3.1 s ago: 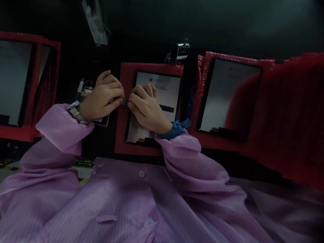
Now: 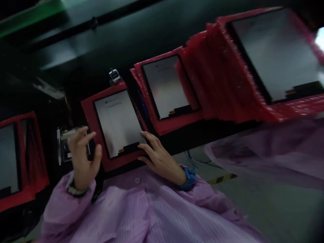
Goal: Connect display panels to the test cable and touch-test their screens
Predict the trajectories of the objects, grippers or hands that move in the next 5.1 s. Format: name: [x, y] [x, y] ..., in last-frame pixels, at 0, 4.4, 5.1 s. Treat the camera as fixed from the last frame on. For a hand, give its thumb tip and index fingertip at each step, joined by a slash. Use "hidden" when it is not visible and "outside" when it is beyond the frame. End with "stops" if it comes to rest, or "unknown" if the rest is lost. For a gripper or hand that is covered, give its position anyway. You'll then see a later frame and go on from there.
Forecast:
display panel on red bubble wrap: [118, 124] outside outside
left hand: [96, 145]/[93, 132] [20, 183]/[12, 179] [120, 160]/[123, 153]
right hand: [139, 156]/[138, 148] [146, 148]/[139, 145] [129, 157]/[126, 152]

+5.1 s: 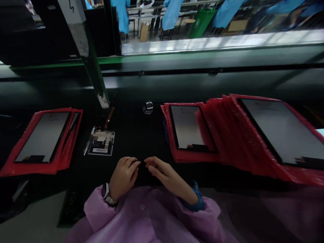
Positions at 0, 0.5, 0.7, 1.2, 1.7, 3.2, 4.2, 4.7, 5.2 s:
display panel on red bubble wrap: [190, 128] [190, 128] [190, 128] [190, 128] [190, 128] [190, 128] [186, 145] [155, 146] [144, 148]
left hand: [135, 168]/[140, 163] [136, 169]/[141, 164] [136, 167]/[141, 163] [134, 163]/[138, 159] [133, 162]/[138, 157] [170, 170]/[174, 165] [177, 157]/[175, 155] [146, 161]/[141, 157] [129, 161]/[122, 146]
right hand: [148, 166]/[144, 163] [120, 127]/[120, 118] [116, 128]/[117, 118] [117, 124]/[116, 118] [136, 141]/[134, 130] [180, 151]/[177, 152] [177, 179]/[174, 178] [190, 173]/[192, 162] [167, 170]/[168, 162]

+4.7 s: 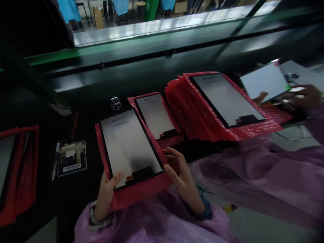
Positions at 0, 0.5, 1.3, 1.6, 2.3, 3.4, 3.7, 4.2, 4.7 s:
black flex test cable: hidden hidden hidden hidden hidden hidden [75, 114] [81, 121] [99, 112]
display panel on red bubble wrap: [130, 147] [121, 150] [119, 149] [117, 145] stops
left hand: [123, 168]/[119, 161] [108, 171]/[98, 157] [106, 170]/[105, 158] [106, 170]/[106, 160] [105, 170]/[107, 161] [81, 118]/[74, 117] [76, 122]/[76, 121] [81, 129]/[79, 129] [87, 133]/[86, 132]
right hand: [165, 164]/[165, 152] [146, 167]/[147, 155] [148, 175]/[145, 157] unknown

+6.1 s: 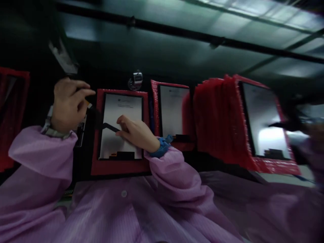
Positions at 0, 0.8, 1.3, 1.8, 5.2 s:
orange ribbon cable: [89, 105] [81, 93] stops
taped circuit board with ribbon cable: hidden [240, 107] [230, 112] hidden hidden
left hand: [86, 100]/[97, 96] [138, 101]/[138, 101] [233, 91]/[228, 94] unknown
right hand: [117, 132]/[118, 125] [117, 122]/[119, 119] unknown

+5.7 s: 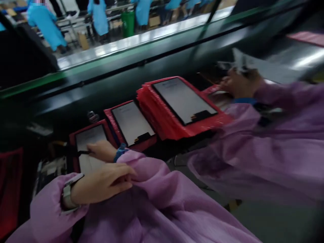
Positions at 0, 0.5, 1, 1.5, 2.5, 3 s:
black flex test cable: [82, 153] [84, 158] [86, 159] [88, 158] [85, 174] [88, 174]
left hand: [131, 180]/[136, 178] [90, 178]/[88, 173] [87, 179]/[92, 175] [88, 179]/[92, 176] [90, 179]/[94, 175] [93, 185]/[95, 179]
right hand: [90, 156]/[91, 149] [92, 156]/[93, 155] [96, 158]/[99, 152] [99, 158]/[101, 155] [97, 172]/[94, 170] [100, 172]/[92, 172]

